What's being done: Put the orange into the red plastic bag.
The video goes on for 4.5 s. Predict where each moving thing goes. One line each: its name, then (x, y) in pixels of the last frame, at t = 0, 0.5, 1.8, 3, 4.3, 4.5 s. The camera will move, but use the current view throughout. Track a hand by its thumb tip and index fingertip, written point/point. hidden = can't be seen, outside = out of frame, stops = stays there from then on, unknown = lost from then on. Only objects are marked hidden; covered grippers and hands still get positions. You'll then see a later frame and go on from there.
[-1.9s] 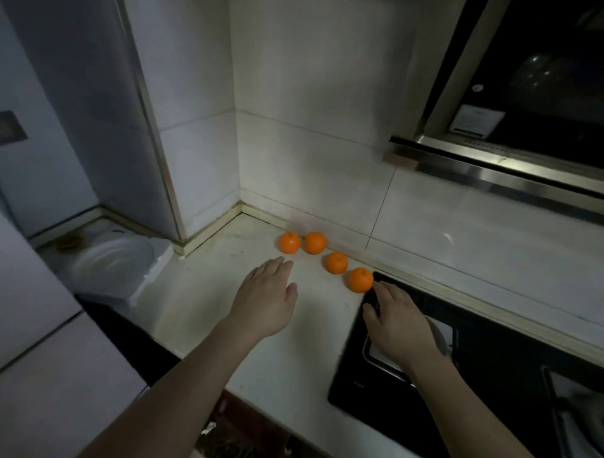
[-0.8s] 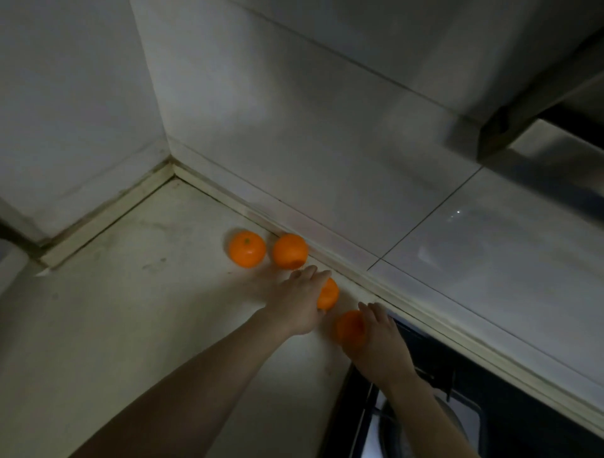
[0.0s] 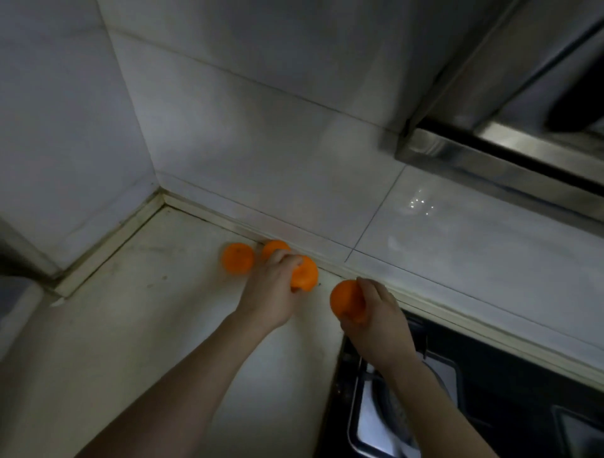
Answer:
orange: (302, 273) (300, 328) hidden outside outside outside
orange: (348, 299) (388, 372) hidden hidden outside outside
left hand: (301, 288)/(303, 257) (293, 370)/(297, 315) unknown
right hand: (340, 315)/(358, 275) (372, 417)/(427, 350) unknown

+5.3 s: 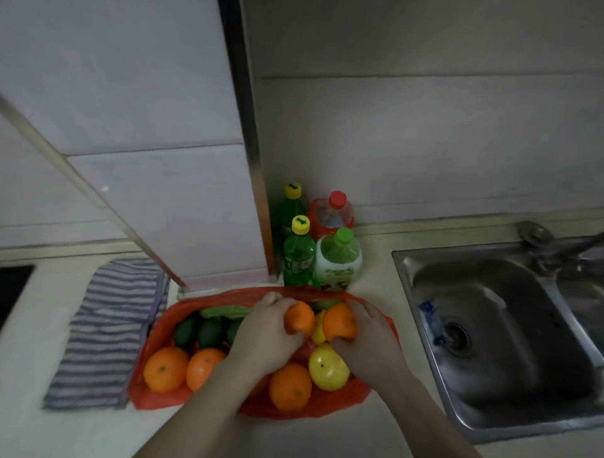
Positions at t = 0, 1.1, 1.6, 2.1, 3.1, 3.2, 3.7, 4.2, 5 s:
orange: (299, 319) (299, 307) (298, 307) (288, 313) (288, 313) (288, 313) hidden hidden hidden
orange: (340, 322) (335, 306) (339, 307) (335, 315) (335, 315) hidden hidden hidden hidden
left hand: (307, 329)/(299, 298) (302, 321)/(302, 286) (305, 327)/(295, 285) (216, 445)/(219, 378) unknown
right hand: (335, 337)/(342, 299) (330, 320)/(342, 280) (346, 332)/(357, 290) outside/(348, 387) outside outside unknown

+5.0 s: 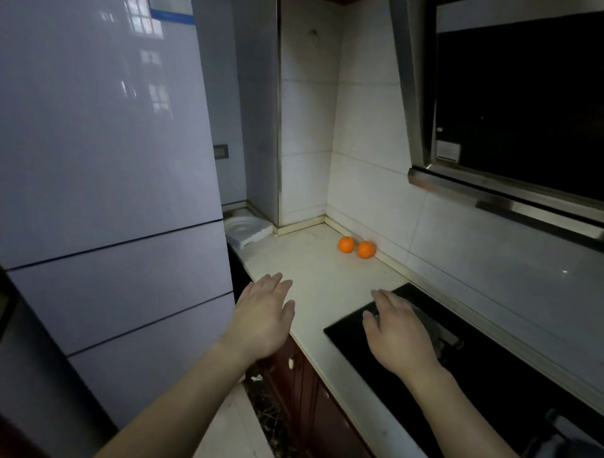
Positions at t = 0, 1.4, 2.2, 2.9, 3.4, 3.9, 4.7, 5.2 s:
orange: (346, 245) (346, 245) (347, 243) (348, 251) (336, 233) (313, 225) (313, 242) (397, 334)
orange: (366, 249) (366, 249) (365, 248) (365, 254) (356, 238) (337, 233) (337, 267) (449, 421)
left hand: (291, 299)/(290, 276) (288, 214)/(294, 207) (344, 231)/(345, 224) (345, 240)/(349, 231) (333, 225)/(336, 212) (303, 219)/(308, 201) (292, 240)/(304, 214) (367, 339)/(394, 298)
right hand: (366, 309)/(374, 286) (317, 229)/(332, 223) (356, 238)/(367, 232) (356, 244)/(366, 235) (343, 230)/(357, 218) (315, 225)/(333, 209) (301, 254)/(328, 237) (385, 394)/(451, 388)

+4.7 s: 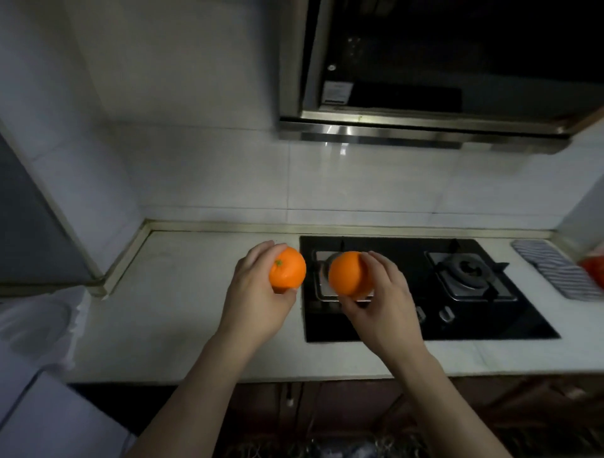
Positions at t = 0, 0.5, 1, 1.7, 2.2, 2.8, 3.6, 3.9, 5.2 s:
orange: (286, 268) (491, 292) outside outside outside outside outside outside outside
orange: (350, 275) (583, 319) outside outside outside outside outside outside outside
left hand: (293, 289)/(286, 244) (513, 317)/(510, 266) outside outside outside outside outside outside outside
right hand: (339, 296)/(362, 252) (574, 342)/outside outside outside outside outside outside outside outside

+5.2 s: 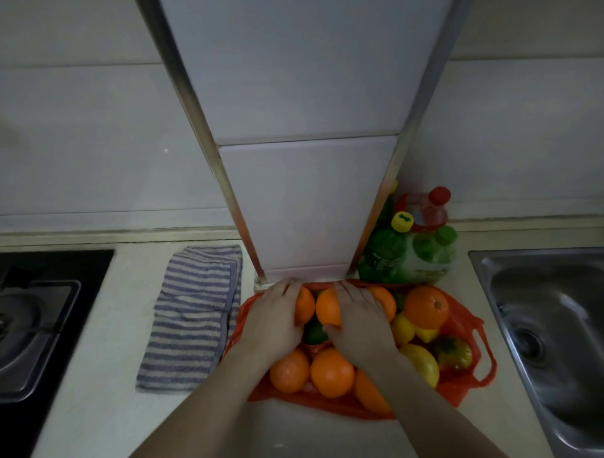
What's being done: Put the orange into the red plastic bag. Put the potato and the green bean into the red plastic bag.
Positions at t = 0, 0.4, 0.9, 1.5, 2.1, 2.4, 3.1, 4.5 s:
left hand: (295, 321)/(302, 279) (296, 326)/(305, 281) (295, 340)/(288, 293) (138, 456)/(153, 394) outside outside unknown
right hand: (324, 322)/(336, 276) (331, 324)/(344, 277) (339, 343)/(354, 298) outside/(285, 406) outside outside unknown

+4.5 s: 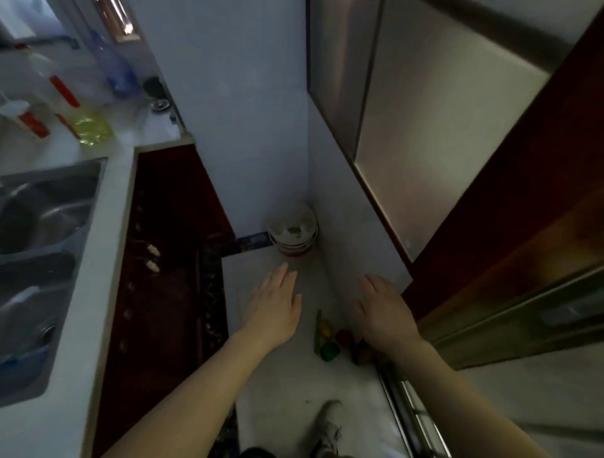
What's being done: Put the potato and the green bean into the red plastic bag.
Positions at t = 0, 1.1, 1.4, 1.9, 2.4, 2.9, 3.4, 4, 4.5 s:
green bean: (317, 331) (317, 331) (317, 331) (317, 328) (313, 323) (304, 302) (280, 255) (204, 217) (34, 304)
yellow potato: (326, 329) (326, 329) (326, 329) (322, 326) (322, 322) (319, 305) (304, 255) (253, 208) (127, 259)
left hand: (300, 290)/(292, 264) (311, 323)/(307, 314) (316, 332)/(311, 321) (319, 336)/(314, 334) (312, 333)/(311, 327) (301, 317)/(301, 303) (277, 276)/(276, 260) (203, 246)/(196, 219) (42, 351)/(19, 319)
right hand: (357, 299)/(362, 279) (324, 320)/(331, 314) (323, 328)/(329, 320) (320, 332)/(324, 323) (321, 328)/(325, 315) (316, 313)/(320, 295) (303, 269)/(306, 243) (255, 227)/(254, 186) (138, 284)/(112, 229)

